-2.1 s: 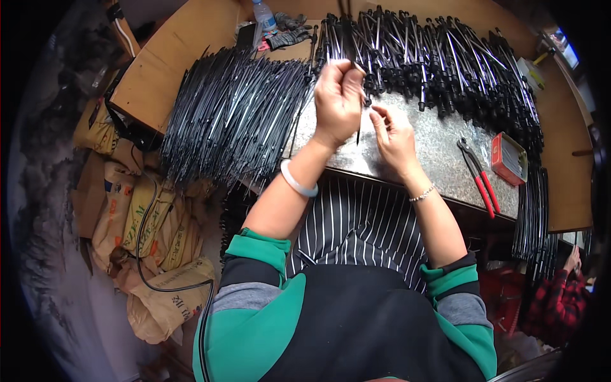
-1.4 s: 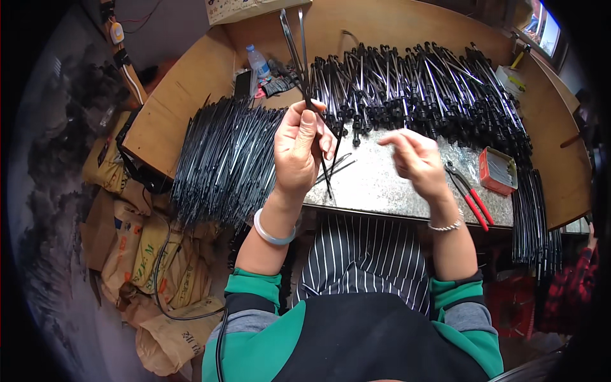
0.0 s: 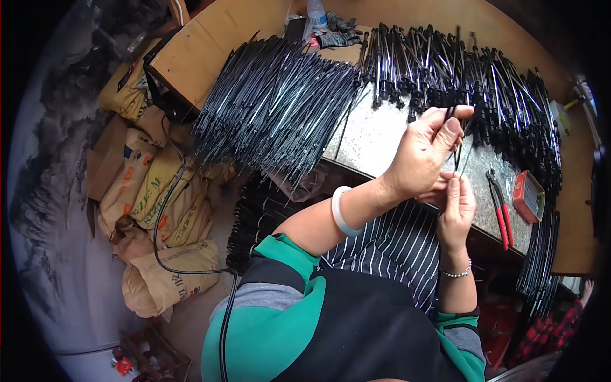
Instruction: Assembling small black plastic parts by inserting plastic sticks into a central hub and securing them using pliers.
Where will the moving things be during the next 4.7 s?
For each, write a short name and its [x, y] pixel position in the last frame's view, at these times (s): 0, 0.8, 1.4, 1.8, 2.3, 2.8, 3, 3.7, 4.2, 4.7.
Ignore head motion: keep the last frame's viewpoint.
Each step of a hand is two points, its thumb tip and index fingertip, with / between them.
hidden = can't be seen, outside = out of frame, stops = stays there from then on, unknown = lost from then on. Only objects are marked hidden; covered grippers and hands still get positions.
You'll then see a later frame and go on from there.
bunch of thin black sticks: [457, 138] [491, 156] [503, 163] [515, 172] [490, 184] [532, 199] [534, 205] [525, 195] [509, 177] [505, 195]
bunch of thin black sticks: hidden [298, 63] [309, 6] [419, 87] [458, 125] [428, 171] [426, 184] [452, 187] [442, 170] hidden
left hand: [455, 125]/[462, 113] [304, 77]/[297, 72] outside [429, 113]/[432, 110] [448, 91]/[461, 100] [427, 167]/[420, 139] [396, 169]/[387, 163] [428, 258]/[416, 282] [411, 277]/[406, 282] [439, 261]/[429, 280]
right hand: [459, 179]/[445, 173] [497, 192]/[482, 187] [504, 199]/[495, 181] [513, 210]/[504, 190] [479, 222]/[467, 209] [525, 232]/[517, 216] [530, 238]/[523, 218] [511, 227]/[501, 211] [498, 218]/[487, 205] [504, 220]/[497, 203]

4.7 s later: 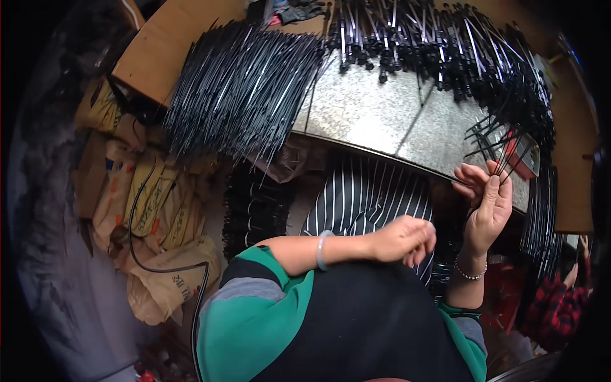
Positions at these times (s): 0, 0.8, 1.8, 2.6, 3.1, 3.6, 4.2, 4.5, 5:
bunch of thin black sticks: [496, 148] [494, 123] [501, 121] [469, 146] [451, 150] stops
left hand: [432, 226]/[424, 248] [292, 73]/[285, 75] [516, 115]/[499, 30] [493, 104]/[498, 109] [454, 146]/[468, 140] [448, 186]/[461, 170] [445, 160]/[474, 169] [453, 162]/[476, 170] [455, 162]/[476, 170]
right hand: [498, 175]/[488, 158] [503, 167]/[491, 153] [493, 195]/[480, 171] [459, 223]/[456, 217] [462, 160]/[466, 156] [440, 157]/[439, 143] [522, 151]/[525, 146] [521, 150]/[522, 149] [502, 171]/[504, 164]

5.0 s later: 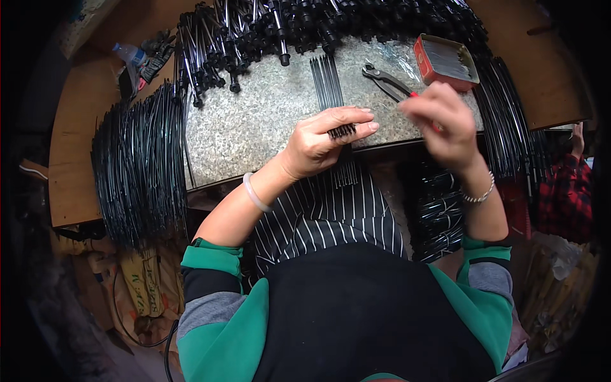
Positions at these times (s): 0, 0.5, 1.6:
thin metal wire: [398, 108] [380, 127] [350, 130]
left hand: [348, 131]/[375, 129] [349, 131]/[375, 130] [358, 141]/[371, 136]
right hand: [415, 109]/[410, 102] [396, 137]/[392, 129] [376, 143]/[361, 126]

